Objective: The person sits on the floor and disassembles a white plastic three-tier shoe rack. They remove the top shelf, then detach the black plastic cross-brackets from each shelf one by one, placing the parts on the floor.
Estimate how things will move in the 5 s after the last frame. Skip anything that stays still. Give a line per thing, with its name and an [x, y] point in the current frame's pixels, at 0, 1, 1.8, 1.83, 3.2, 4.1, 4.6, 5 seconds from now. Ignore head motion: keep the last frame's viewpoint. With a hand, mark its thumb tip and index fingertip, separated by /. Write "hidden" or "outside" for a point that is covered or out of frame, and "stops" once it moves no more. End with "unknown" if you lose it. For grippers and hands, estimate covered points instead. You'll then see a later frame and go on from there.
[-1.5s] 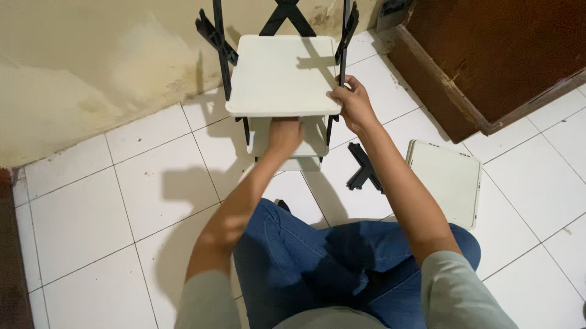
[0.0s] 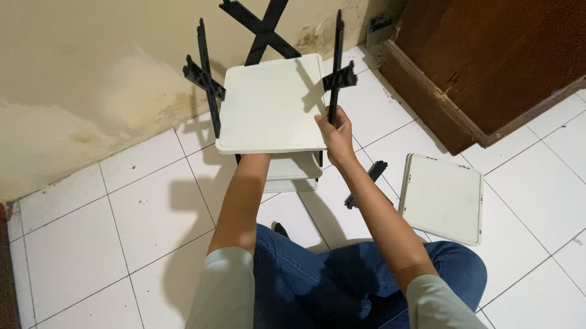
white square plastic shelf panel: [273, 104] [273, 102] [327, 137] [328, 144] [345, 221] [348, 230] stops
black plastic cross-bracket: [207, 82] [202, 87] [266, 177] [268, 183] [375, 241] [389, 260] [392, 261] [397, 258]
black plastic cross-bracket: [265, 33] [264, 21] [309, 43] [313, 51] [412, 160] [429, 178] [430, 175] [435, 169]
black plastic cross-bracket: [338, 78] [328, 69] [446, 125] [446, 132] [402, 263] hidden hidden hidden
left hand: [270, 85]/[282, 77] [277, 82]/[288, 77] [249, 125]/[279, 121] [240, 131]/[277, 124] [354, 214]/[346, 176] [351, 254]/[357, 192] [347, 254]/[352, 188] [345, 257]/[351, 185]
right hand: [316, 116]/[323, 117] [318, 118]/[321, 113] [398, 160]/[410, 154] [399, 165]/[411, 159] [354, 252]/[360, 210] [360, 262]/[372, 199] [364, 261]/[369, 197] [370, 262]/[369, 193]

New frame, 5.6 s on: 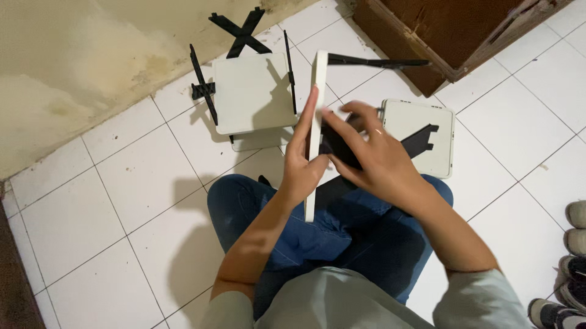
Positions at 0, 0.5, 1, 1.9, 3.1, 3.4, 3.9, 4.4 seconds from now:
white square plastic shelf panel: [315, 135] [330, 134] [349, 125] [326, 126] [192, 135] [194, 141] [210, 132] [249, 139]
black plastic cross-bracket: [364, 164] [379, 166] [390, 169] [403, 182] [347, 128] [348, 130] [345, 131] [341, 125]
black plastic cross-bracket: [377, 62] [387, 104] [398, 128] [370, 124] [238, 53] [237, 55] [258, 52] [343, 91]
black plastic cross-bracket: hidden hidden hidden hidden [282, 145] [282, 145] [293, 144] [296, 156]
left hand: [320, 156]/[313, 87] [336, 152]/[325, 80] [338, 181]/[336, 124] [311, 163]/[321, 134] [152, 201]/[126, 189] [154, 204]/[128, 193] [190, 196]/[178, 188] [233, 207]/[231, 219]
right hand: [334, 164]/[330, 112] [348, 191]/[352, 157] [354, 185]/[360, 163] [362, 196]/[370, 174] [341, 125]/[347, 105] [339, 126]/[344, 107] [336, 127]/[340, 108] [388, 55]/[353, 66]

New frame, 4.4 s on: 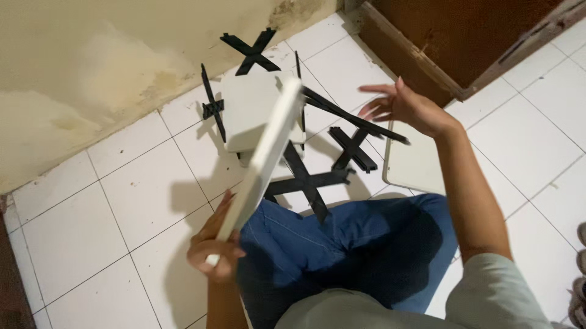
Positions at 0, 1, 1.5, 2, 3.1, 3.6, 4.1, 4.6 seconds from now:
white square plastic shelf panel: [259, 164] [345, 173] [345, 176] [349, 168] [361, 174] [336, 170] [359, 170] [357, 153]
black plastic cross-bracket: [355, 118] [396, 196] [396, 214] [398, 219] [397, 247] [402, 178] [422, 157] [418, 158]
black plastic cross-bracket: [306, 182] [415, 121] [420, 130] [433, 130] [444, 146] [402, 94] [403, 123] [397, 131]
left hand: [240, 234]/[239, 247] [355, 185]/[351, 118] [345, 194]/[359, 133] [346, 194]/[371, 131] [352, 218]/[392, 166] [341, 178]/[317, 114] [374, 201]/[337, 133] [360, 218]/[350, 149]
right hand: [401, 82]/[364, 90] [393, 217]/[383, 149] [386, 232]/[372, 144] [386, 234]/[379, 145] [381, 216]/[373, 210] [392, 199]/[373, 175] [390, 163]/[377, 157] [368, 172]/[363, 174]

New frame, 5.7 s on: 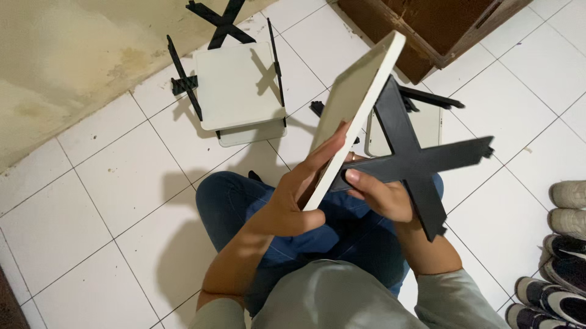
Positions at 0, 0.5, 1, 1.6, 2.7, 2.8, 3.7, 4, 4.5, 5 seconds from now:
white square plastic shelf panel: [354, 119] [357, 119] [356, 122] [348, 123] [321, 157] [325, 155] [327, 149] [321, 159] [235, 158] [196, 176]
black plastic cross-bracket: [412, 163] [417, 169] [419, 166] [413, 160] [369, 202] [367, 210] [378, 203] [410, 196] [401, 143] [357, 127]
black plastic cross-bracket: [417, 96] [423, 96] [423, 93] [413, 92] [401, 122] [402, 143] [386, 112] [429, 97] [283, 65] [219, 86]
left hand: [316, 216]/[340, 146] [321, 218]/[325, 205] [331, 215]/[321, 210] [327, 212]/[314, 206] [323, 175]/[336, 119] [325, 180]/[347, 127] [322, 183]/[348, 133] [275, 181]/[271, 127] [204, 181]/[159, 132] [169, 214]/[111, 178]
right hand: [351, 172]/[337, 172] [354, 181]/[347, 160] [357, 183]/[358, 127] [356, 182]/[339, 164] [370, 159]/[345, 159] [371, 160]/[346, 158] [359, 180]/[352, 168] [395, 162]/[402, 161] [413, 96]/[400, 101] [370, 107]/[369, 114]

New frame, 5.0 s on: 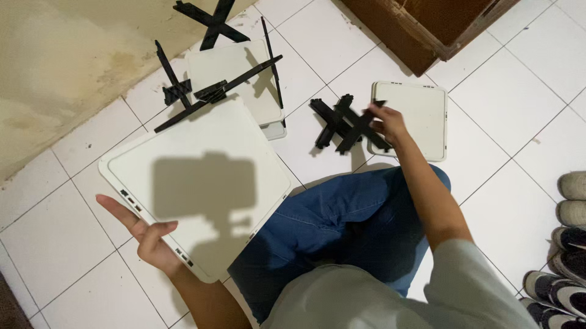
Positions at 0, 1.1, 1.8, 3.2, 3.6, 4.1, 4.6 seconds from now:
white square plastic shelf panel: [197, 186] [218, 195] [298, 167] [313, 155] [336, 153] [338, 156] [337, 150]
black plastic cross-bracket: [360, 125] [338, 123] hidden hidden hidden hidden hidden
black plastic cross-bracket: [217, 92] [245, 107] [360, 140] [368, 193] [374, 212] [379, 227] [384, 217]
left hand: [170, 226]/[110, 191] [184, 226]/[127, 186] [290, 229]/[291, 215] [310, 178]/[320, 118] [323, 188]/[353, 141] [327, 200]/[356, 144] [332, 190]/[354, 138]
right hand: [373, 105]/[372, 111] [350, 106]/[357, 104] [366, 154]/[340, 109] [356, 210]/[348, 143] [359, 200]/[365, 185] [360, 195]/[383, 197] [357, 190]/[352, 186]

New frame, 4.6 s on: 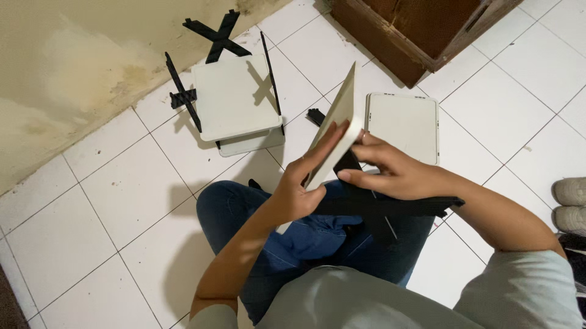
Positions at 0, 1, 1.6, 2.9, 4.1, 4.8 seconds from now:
white square plastic shelf panel: [328, 142] [366, 150] [353, 141] [318, 109] [254, 139] [185, 166]
black plastic cross-bracket: [374, 207] [392, 229] [378, 215] [389, 120] [570, 173] [338, 115]
left hand: [324, 181]/[343, 128] [333, 136]/[348, 111] [310, 118]/[320, 93] [330, 170]/[306, 119] [273, 179]/[240, 143] [174, 240]/[109, 204]
right hand: [348, 180]/[344, 178] [336, 192]/[351, 187] [328, 172]/[346, 174] [349, 148]/[333, 144] [568, 152]/[548, 145] [356, 134]/[355, 127]

